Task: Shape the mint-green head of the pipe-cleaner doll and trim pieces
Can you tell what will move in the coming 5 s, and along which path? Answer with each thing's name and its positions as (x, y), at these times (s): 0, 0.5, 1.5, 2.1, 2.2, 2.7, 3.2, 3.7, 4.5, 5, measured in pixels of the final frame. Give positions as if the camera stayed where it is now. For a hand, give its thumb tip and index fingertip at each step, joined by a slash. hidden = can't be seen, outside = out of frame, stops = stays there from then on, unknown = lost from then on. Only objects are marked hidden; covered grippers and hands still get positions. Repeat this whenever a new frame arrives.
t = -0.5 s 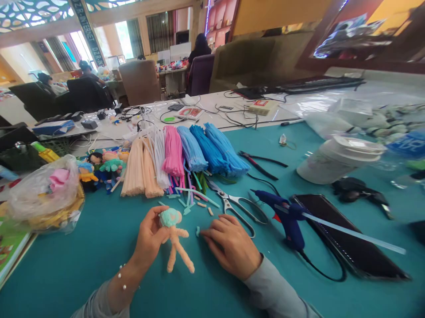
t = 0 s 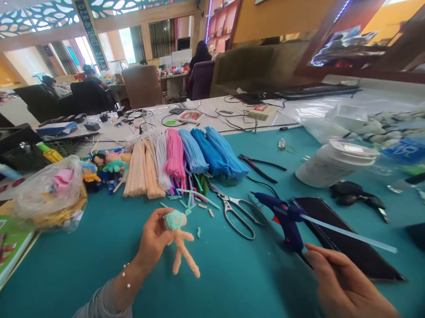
peach pipe-cleaner doll with mint-green head: (178, 236) (169, 230) (176, 231) (180, 227) stops
mint-green pipe-cleaner strip: hidden hidden hidden (181, 229) (182, 230) (185, 233) (183, 237) (187, 246) (185, 244) (188, 253)
left hand: (174, 227)/(172, 213) (165, 220)/(162, 207) (170, 225)/(169, 215) (177, 230)/(177, 223) (177, 231)/(178, 232) (177, 233)/(178, 235) (181, 238)/(179, 238) (187, 244)/(182, 245) (184, 243)/(179, 245) (186, 251)/(181, 255)
right hand: (310, 249)/(305, 244) (275, 249)/(268, 243) (194, 206)/(194, 210) (192, 222)/(191, 232) (189, 225)/(188, 235) (187, 232)/(189, 230) (189, 233)/(191, 240) (188, 242)/(193, 248) (190, 240)/(193, 245) (190, 252)/(196, 255)

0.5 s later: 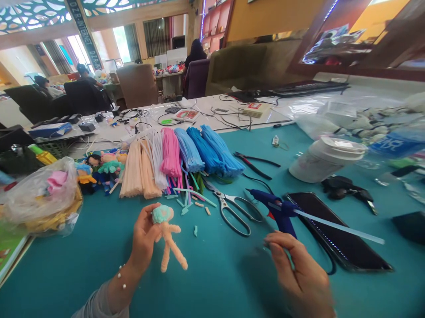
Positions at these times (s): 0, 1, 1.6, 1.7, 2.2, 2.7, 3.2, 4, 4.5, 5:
peach pipe-cleaner doll with mint-green head: (165, 230) (172, 230) (176, 226) stops
mint-green pipe-cleaner strip: hidden hidden (178, 228) (178, 229) (181, 231) (179, 236) (184, 244) (182, 243) (184, 252) (185, 263)
left hand: (161, 220)/(158, 207) (167, 224)/(165, 215) (174, 229)/(173, 222) (173, 230)/(174, 231) (174, 232)/(174, 234) (177, 237)/(175, 237) (183, 243)/(178, 244) (180, 241)/(175, 244) (183, 250)/(177, 254) (186, 263)/(179, 265)
right hand: (270, 244)/(263, 238) (190, 204)/(191, 208) (188, 220)/(188, 231) (186, 224)/(185, 233) (183, 230)/(185, 228) (185, 232)/(187, 239) (185, 241)/(190, 246) (186, 238)/(189, 244) (186, 251)/(192, 253) (185, 260)/(196, 264)

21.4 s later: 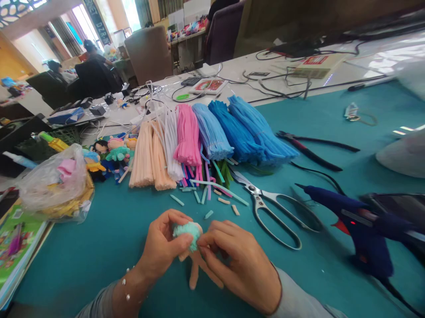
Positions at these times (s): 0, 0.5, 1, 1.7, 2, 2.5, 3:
mint-green pipe-cleaner strip: (196, 242) (199, 237) (203, 235) (200, 248) (200, 246) (199, 243) hidden
left hand: (191, 234)/(186, 227) (192, 234)/(187, 224) (191, 227)/(189, 223) (195, 243)/(197, 249) (193, 243)/(193, 249) (193, 239)/(193, 247) (191, 237)/(188, 247)
right hand: (206, 241)/(201, 253) (205, 234)/(200, 235) (205, 228)/(209, 236) (200, 246)/(209, 253) (208, 237)/(204, 240) (201, 232)/(210, 249) (281, 219)/(267, 209)

